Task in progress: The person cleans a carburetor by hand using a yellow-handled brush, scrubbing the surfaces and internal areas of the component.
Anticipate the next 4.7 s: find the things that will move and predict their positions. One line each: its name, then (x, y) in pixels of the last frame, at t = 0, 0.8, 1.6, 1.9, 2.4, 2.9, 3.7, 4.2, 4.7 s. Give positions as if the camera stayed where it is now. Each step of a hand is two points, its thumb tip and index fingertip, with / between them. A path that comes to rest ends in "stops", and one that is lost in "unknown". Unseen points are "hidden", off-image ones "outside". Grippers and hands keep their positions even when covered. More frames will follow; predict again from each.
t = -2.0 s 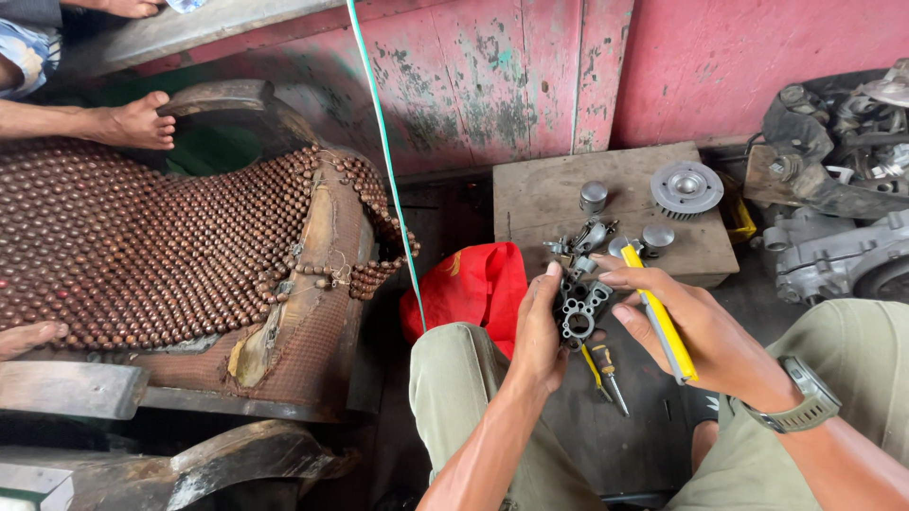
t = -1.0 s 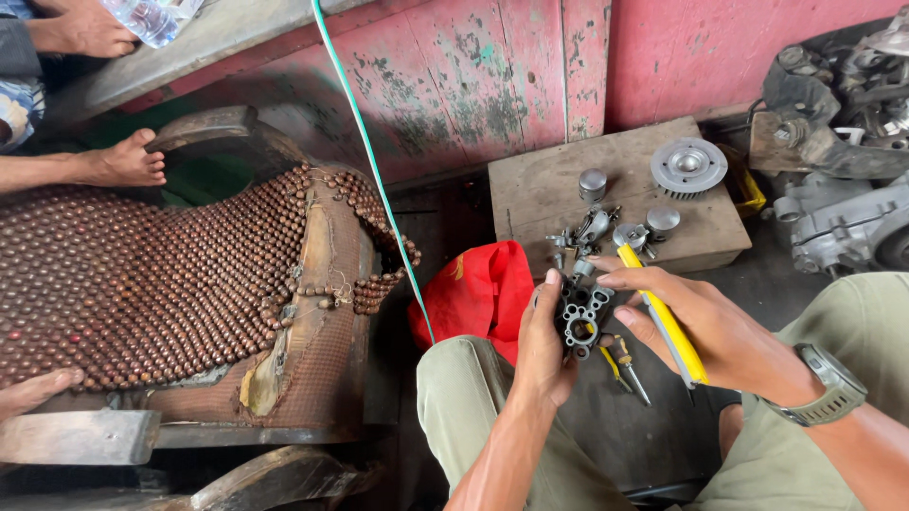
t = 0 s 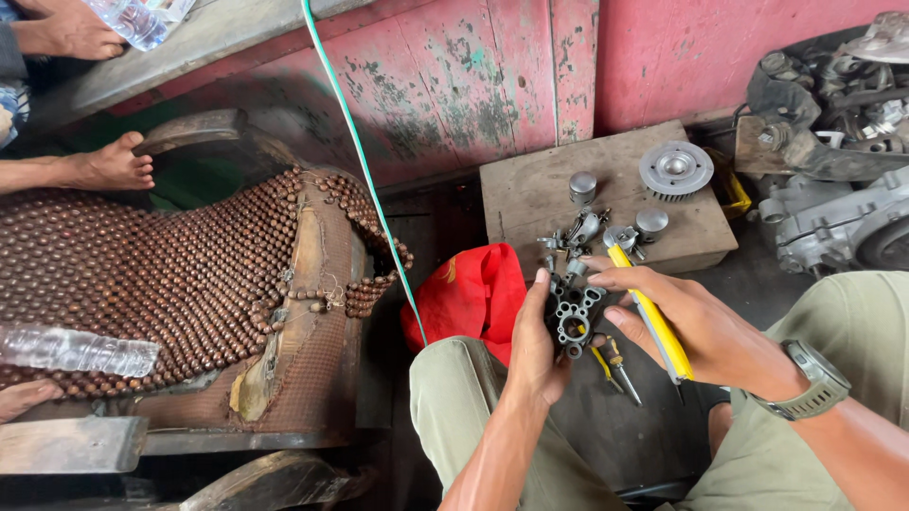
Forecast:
grey metal carburetor: (572, 305) (572, 306) (573, 306) (573, 306) (586, 300) (572, 302) (576, 306) (552, 300) (542, 304)
yellow utility knife: (650, 317) (644, 320) (648, 319) (646, 317) (627, 338) (629, 314) (635, 312) (695, 233) (742, 149)
left hand: (544, 270)/(584, 274) (545, 270)/(585, 271) (542, 269)/(582, 270) (542, 268)/(584, 269) (559, 265)/(600, 267) (540, 264)/(582, 261) (544, 267)/(582, 264) (519, 264)/(556, 265) (505, 270)/(549, 274)
right hand: (616, 321)/(594, 279) (617, 320)/(592, 282) (614, 320)/(592, 281) (617, 319)/(592, 279) (629, 321)/(612, 275) (618, 316)/(595, 278) (622, 317)/(601, 281) (659, 259)/(648, 212) (702, 175)/(755, 148)

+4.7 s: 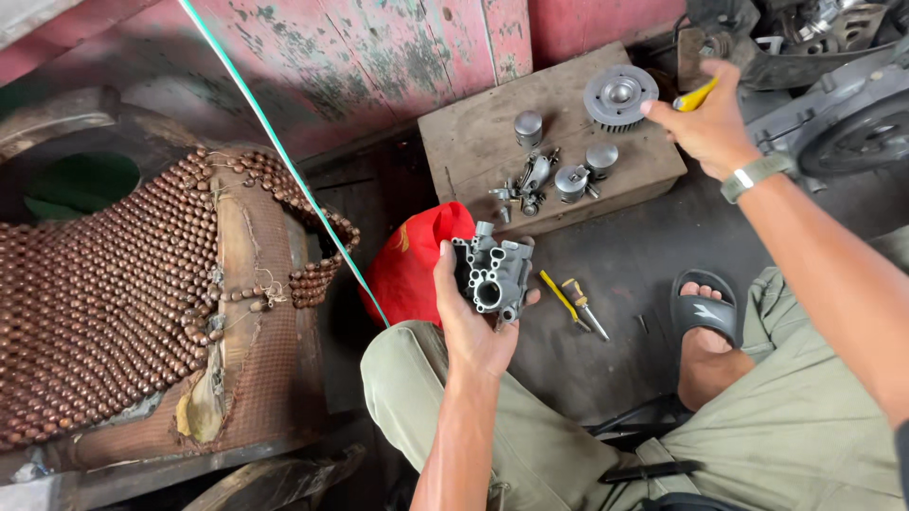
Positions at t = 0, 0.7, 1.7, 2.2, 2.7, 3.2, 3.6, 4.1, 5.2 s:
grey metal carburetor: (493, 275) (495, 270) (498, 269) (492, 276) (568, 200) (485, 260) (469, 262) stops
yellow utility knife: (697, 95) (681, 103) (652, 139) (638, 174) stops
yellow-handled wire brush: (561, 298) (561, 298) (561, 298) (561, 298) (561, 298) (561, 298) (561, 298) (556, 300) (547, 240)
left hand: (447, 246)/(496, 242) (452, 239)/(500, 233) (452, 237)/(502, 235) (439, 244)/(493, 241) (520, 137)/(514, 104) (438, 220)/(460, 208) (407, 229)/(476, 218) (401, 244)/(475, 232) (408, 245)/(488, 237)
right hand: (645, 104)/(697, 67) (631, 145)/(682, 140) (637, 167)/(659, 157) (649, 212)/(658, 210) (573, 334)/(587, 317) (586, 303)/(599, 289) (578, 311)/(594, 295) (579, 322)/(583, 308) (559, 259)/(566, 251)

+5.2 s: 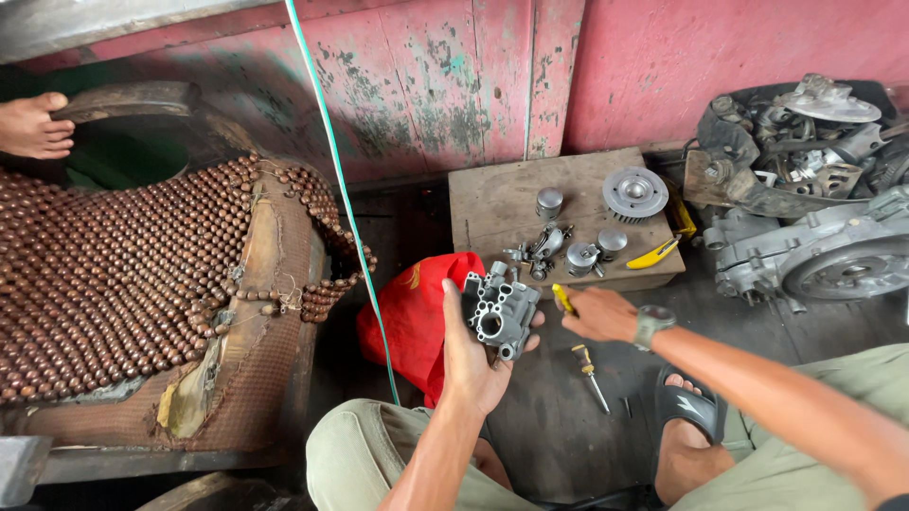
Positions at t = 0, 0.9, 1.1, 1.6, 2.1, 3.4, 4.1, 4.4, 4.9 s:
grey metal carburetor: (498, 309) (549, 287) (548, 285) (549, 277) (556, 273) (568, 284) stops
yellow-handled wire brush: (564, 301) (709, 234) (708, 237) (688, 180) (702, 201) (682, 227) (665, 249) (676, 228) (676, 219)
left hand: (447, 276)/(518, 285) (506, 265)/(536, 257) (504, 263)/(544, 252) (501, 257)/(544, 235) (505, 250)/(551, 229) (551, 278)/(561, 240) (587, 294)/(562, 238) (568, 278)/(566, 249) (609, 299)/(549, 246)
right hand: (565, 323)/(571, 318) (701, 224)/(660, 202) (704, 228)/(671, 211) (692, 207)/(698, 187) (683, 219)/(686, 202) (652, 245)/(658, 231) (638, 267)/(642, 256) (653, 241)/(658, 232) (662, 230)/(662, 221)

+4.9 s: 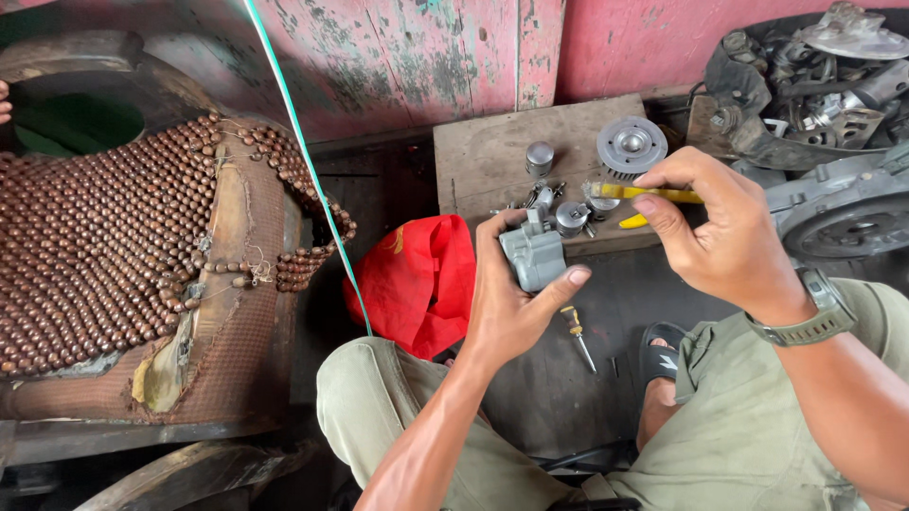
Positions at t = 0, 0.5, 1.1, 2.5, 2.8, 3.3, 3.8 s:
grey metal carburetor: (534, 253) (543, 243) (542, 244) (543, 246) (551, 246) (546, 243) (543, 247)
yellow-handled wire brush: (648, 193) (611, 238) (617, 233) (627, 229) (631, 220) (646, 213) (642, 212)
right hand: (643, 197)/(644, 187) (595, 251)/(596, 239) (594, 249)/(607, 249) (613, 241)/(624, 238) (620, 233)/(630, 233) (624, 221)/(634, 224) (615, 222)/(631, 224)

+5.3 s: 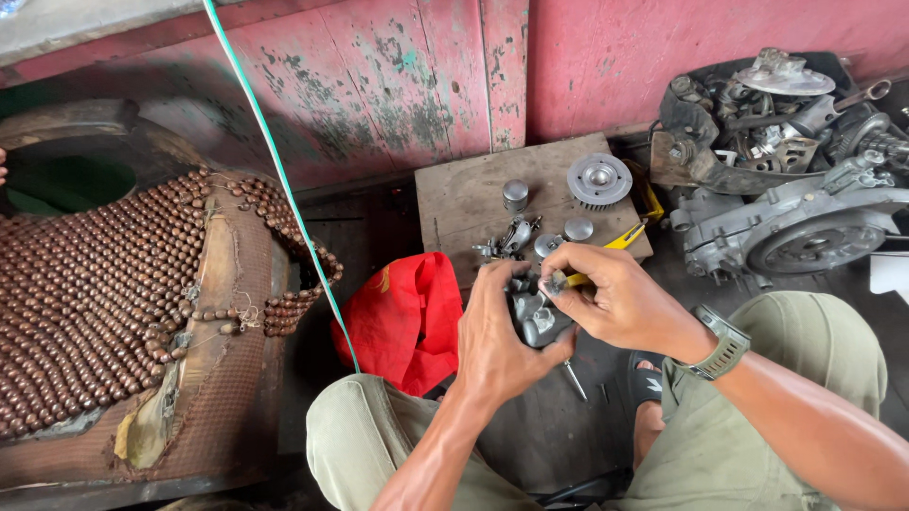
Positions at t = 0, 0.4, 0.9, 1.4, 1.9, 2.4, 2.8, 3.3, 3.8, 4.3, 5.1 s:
grey metal carburetor: (535, 308) (536, 308) (556, 317) (537, 285) (534, 283) (519, 285) (511, 285) (509, 278) (499, 268) (502, 287) (512, 290)
yellow-handled wire brush: (577, 280) (576, 289) (582, 302) (605, 277) (631, 229) (610, 242) (568, 265) (599, 257) (566, 246) (574, 247) (556, 278)
left hand: (575, 332)/(525, 268) (567, 331)/(519, 250) (599, 349)/(548, 267) (571, 319)/(523, 245) (568, 313)/(523, 246) (562, 311)/(504, 251) (561, 307)/(494, 251) (562, 308)/(482, 218) (449, 266)/(507, 243) (438, 256)/(528, 239) (446, 262)/(512, 282)
right hand: (553, 286)/(535, 281) (549, 282)/(544, 287) (558, 295)/(562, 296) (558, 279)/(563, 255) (629, 240)/(636, 217) (589, 252)/(598, 242) (571, 267)/(573, 272) (590, 253)/(585, 240) (582, 261)/(582, 241) (584, 246)/(583, 251) (564, 276)/(561, 281)

